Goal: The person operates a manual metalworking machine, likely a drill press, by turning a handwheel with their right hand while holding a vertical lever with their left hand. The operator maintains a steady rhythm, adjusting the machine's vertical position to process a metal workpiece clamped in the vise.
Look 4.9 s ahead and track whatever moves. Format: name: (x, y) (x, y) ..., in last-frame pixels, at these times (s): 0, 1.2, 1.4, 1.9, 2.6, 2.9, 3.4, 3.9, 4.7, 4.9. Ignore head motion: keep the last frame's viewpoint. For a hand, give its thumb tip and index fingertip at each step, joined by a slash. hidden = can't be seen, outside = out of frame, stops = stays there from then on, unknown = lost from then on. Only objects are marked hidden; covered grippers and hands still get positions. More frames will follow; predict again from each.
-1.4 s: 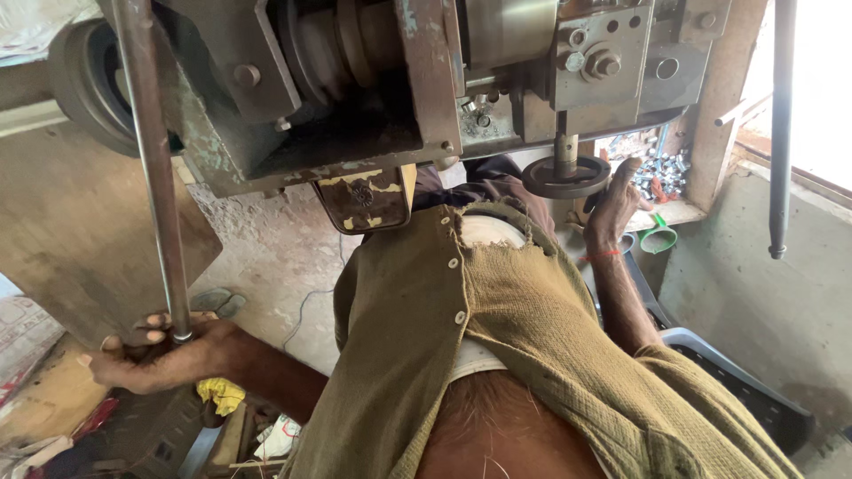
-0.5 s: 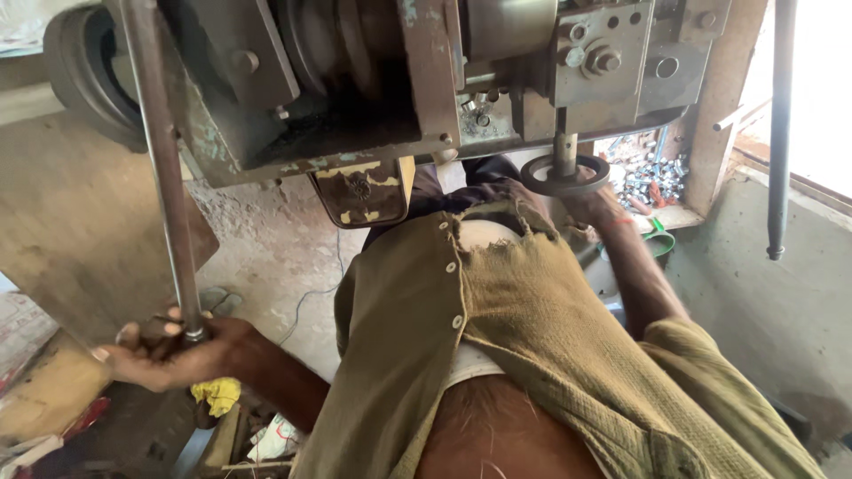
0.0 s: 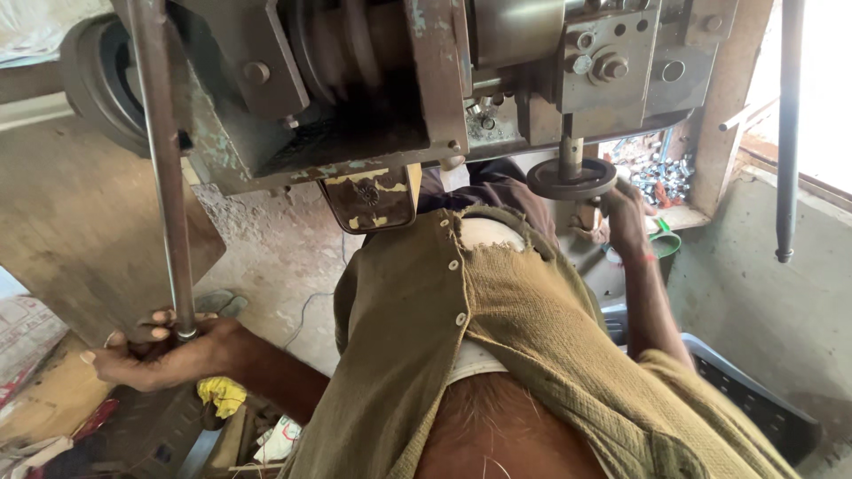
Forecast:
left hand: (85, 362)/(117, 337) (83, 365)/(111, 339) (83, 358)/(112, 334) (83, 364)/(106, 337) (87, 364)/(117, 338) (81, 364)/(112, 342) (93, 367)/(117, 335) (96, 365)/(113, 335) (115, 364)/(125, 335) (89, 365)/(108, 335)
right hand: (592, 195)/(578, 194) (639, 164)/(590, 194) (550, 193)/(543, 198) (538, 202)/(527, 197) (574, 185)/(569, 174) (596, 186)/(565, 194) (644, 172)/(592, 186) (580, 188)/(566, 206) (555, 178)/(547, 171) (520, 186)/(518, 191)

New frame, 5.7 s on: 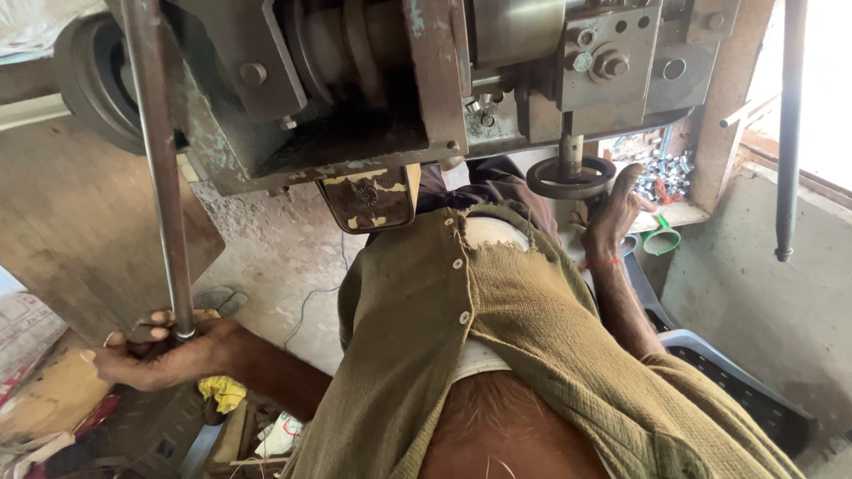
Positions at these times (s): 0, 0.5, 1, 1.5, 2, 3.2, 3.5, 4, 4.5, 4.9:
left hand: (88, 365)/(119, 338) (91, 368)/(117, 341) (86, 365)/(113, 340) (101, 367)/(129, 344) (83, 366)/(113, 339) (83, 364)/(113, 339) (82, 362)/(110, 338) (150, 341)/(105, 357) (91, 362)/(111, 337) (123, 352)/(89, 338)
right hand: (642, 167)/(591, 171) (647, 164)/(596, 194) (543, 182)/(543, 188) (549, 186)/(538, 178) (577, 176)/(574, 170) (628, 170)/(592, 199) (537, 180)/(536, 182) (557, 182)/(548, 178) (590, 175)/(583, 179) (624, 172)/(583, 185)

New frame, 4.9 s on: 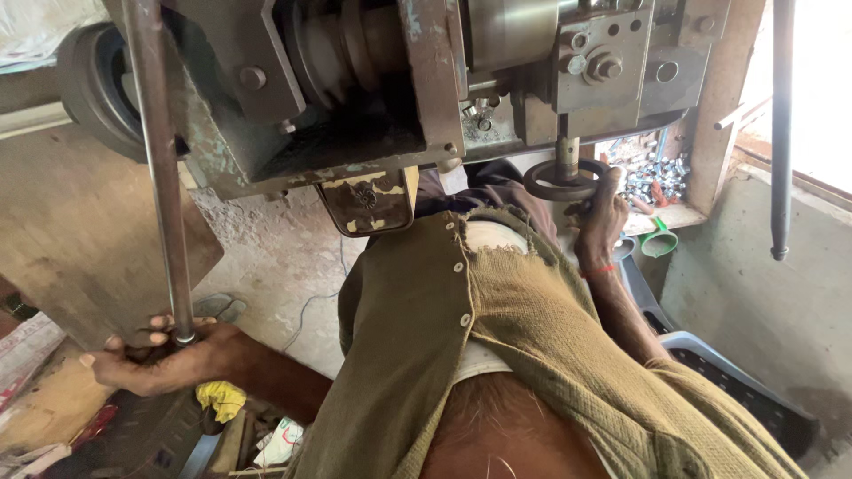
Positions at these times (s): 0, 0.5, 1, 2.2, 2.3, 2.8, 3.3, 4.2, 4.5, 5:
left hand: (123, 357)/(89, 343) (86, 367)/(115, 336) (99, 370)/(116, 339) (87, 372)/(110, 345) (99, 373)/(105, 345) (92, 370)/(121, 340) (108, 376)/(113, 341) (157, 335)/(103, 363) (95, 370)/(110, 340) (90, 370)/(116, 340)
right hand: (620, 174)/(580, 188) (644, 166)/(591, 170) (556, 191)/(549, 202) (574, 177)/(570, 176) (536, 191)/(539, 188) (641, 170)/(586, 181) (642, 169)/(588, 184) (551, 186)/(543, 180) (541, 208)/(531, 203) (591, 187)/(563, 194)

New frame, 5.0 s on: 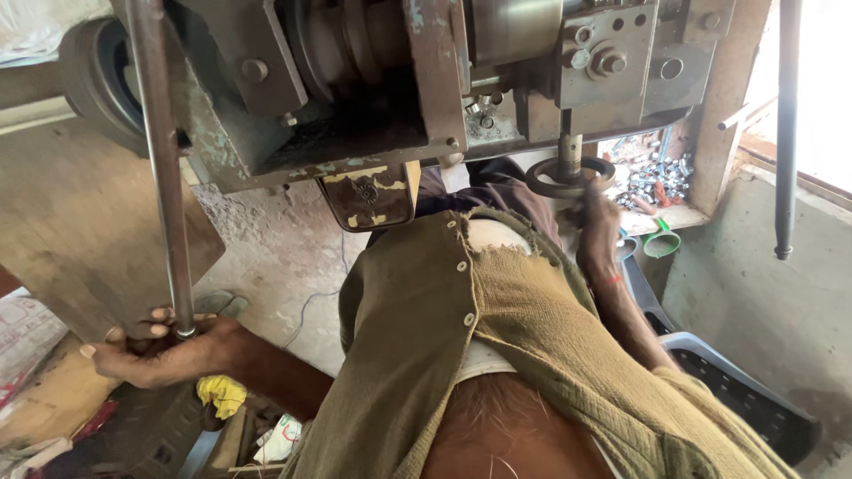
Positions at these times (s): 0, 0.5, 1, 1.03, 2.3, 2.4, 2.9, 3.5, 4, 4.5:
left hand: (90, 358)/(117, 330) (95, 356)/(116, 328) (146, 327)/(105, 340) (128, 337)/(105, 336) (133, 360)/(90, 341) (110, 360)/(119, 333) (148, 320)/(98, 350) (140, 332)/(94, 342) (158, 319)/(108, 352) (153, 316)/(94, 352)
right hand: (595, 184)/(567, 191) (645, 166)/(595, 167) (540, 191)/(531, 192) (533, 187)/(527, 187) (540, 195)/(534, 200) (560, 194)/(550, 207) (646, 165)/(594, 173) (613, 177)/(581, 189) (587, 200)/(571, 205) (540, 188)/(528, 183)

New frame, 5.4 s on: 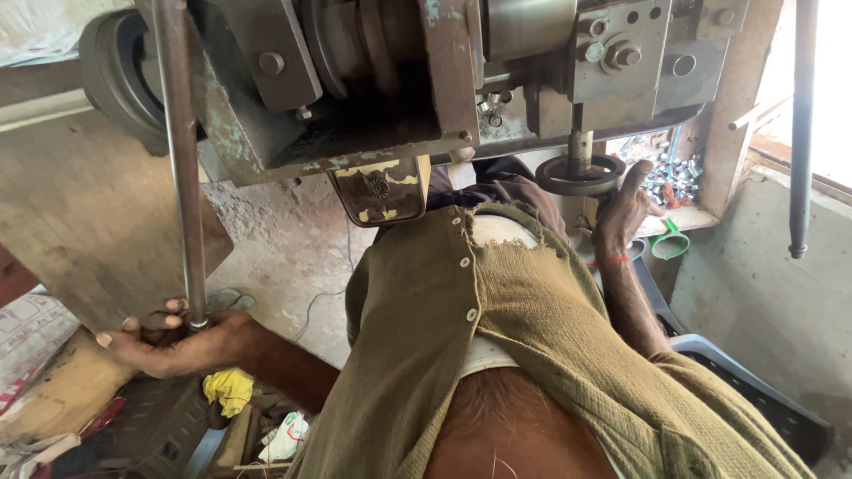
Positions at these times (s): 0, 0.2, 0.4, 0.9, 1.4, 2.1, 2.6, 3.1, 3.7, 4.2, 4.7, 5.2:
left hand: (165, 308)/(116, 339) (161, 306)/(113, 338) (159, 306)/(110, 337) (208, 308)/(121, 335) (123, 356)/(153, 331) (102, 355)/(126, 330) (119, 357)/(124, 322) (108, 351)/(121, 323) (171, 311)/(119, 334) (109, 354)/(115, 324) (118, 355)/(121, 325) (147, 328)/(98, 330)
right hand: (652, 164)/(600, 178) (659, 164)/(603, 171) (661, 162)/(605, 188) (556, 177)/(557, 174) (571, 180)/(560, 169) (553, 199)/(543, 204) (655, 162)/(605, 161) (650, 160)/(599, 190) (571, 207)/(561, 216) (528, 192)/(528, 179) (595, 185)/(567, 199) (659, 165)/(608, 165)

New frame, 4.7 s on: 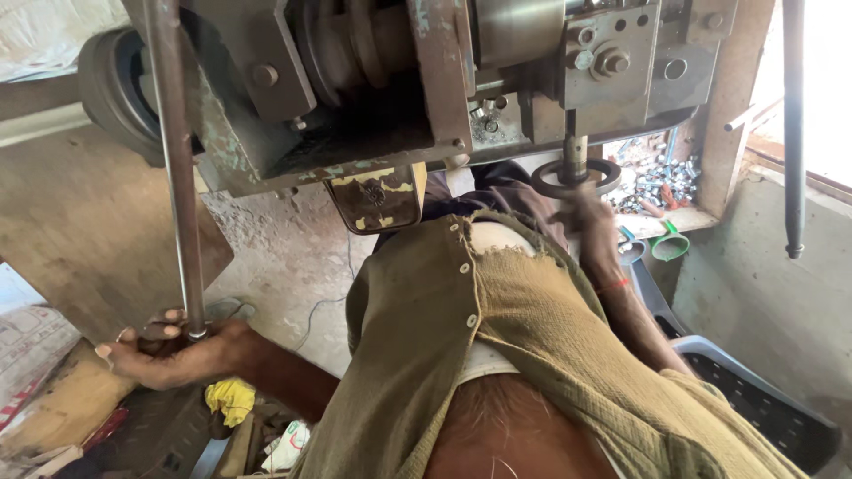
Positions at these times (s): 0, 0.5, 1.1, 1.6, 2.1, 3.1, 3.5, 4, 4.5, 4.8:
left hand: (117, 362)/(120, 333) (146, 336)/(97, 338) (180, 320)/(122, 352) (141, 355)/(104, 345) (146, 337)/(97, 345) (140, 346)/(101, 339) (162, 320)/(116, 351) (158, 315)/(107, 344) (174, 330)/(121, 347) (102, 365)/(131, 339)
right hand: (589, 187)/(563, 202) (652, 167)/(603, 167) (545, 191)/(540, 196) (538, 191)/(534, 186) (580, 196)/(575, 184) (648, 170)/(604, 168) (616, 179)/(582, 200) (579, 209)/(571, 220) (535, 193)/(529, 184) (567, 185)/(564, 176)

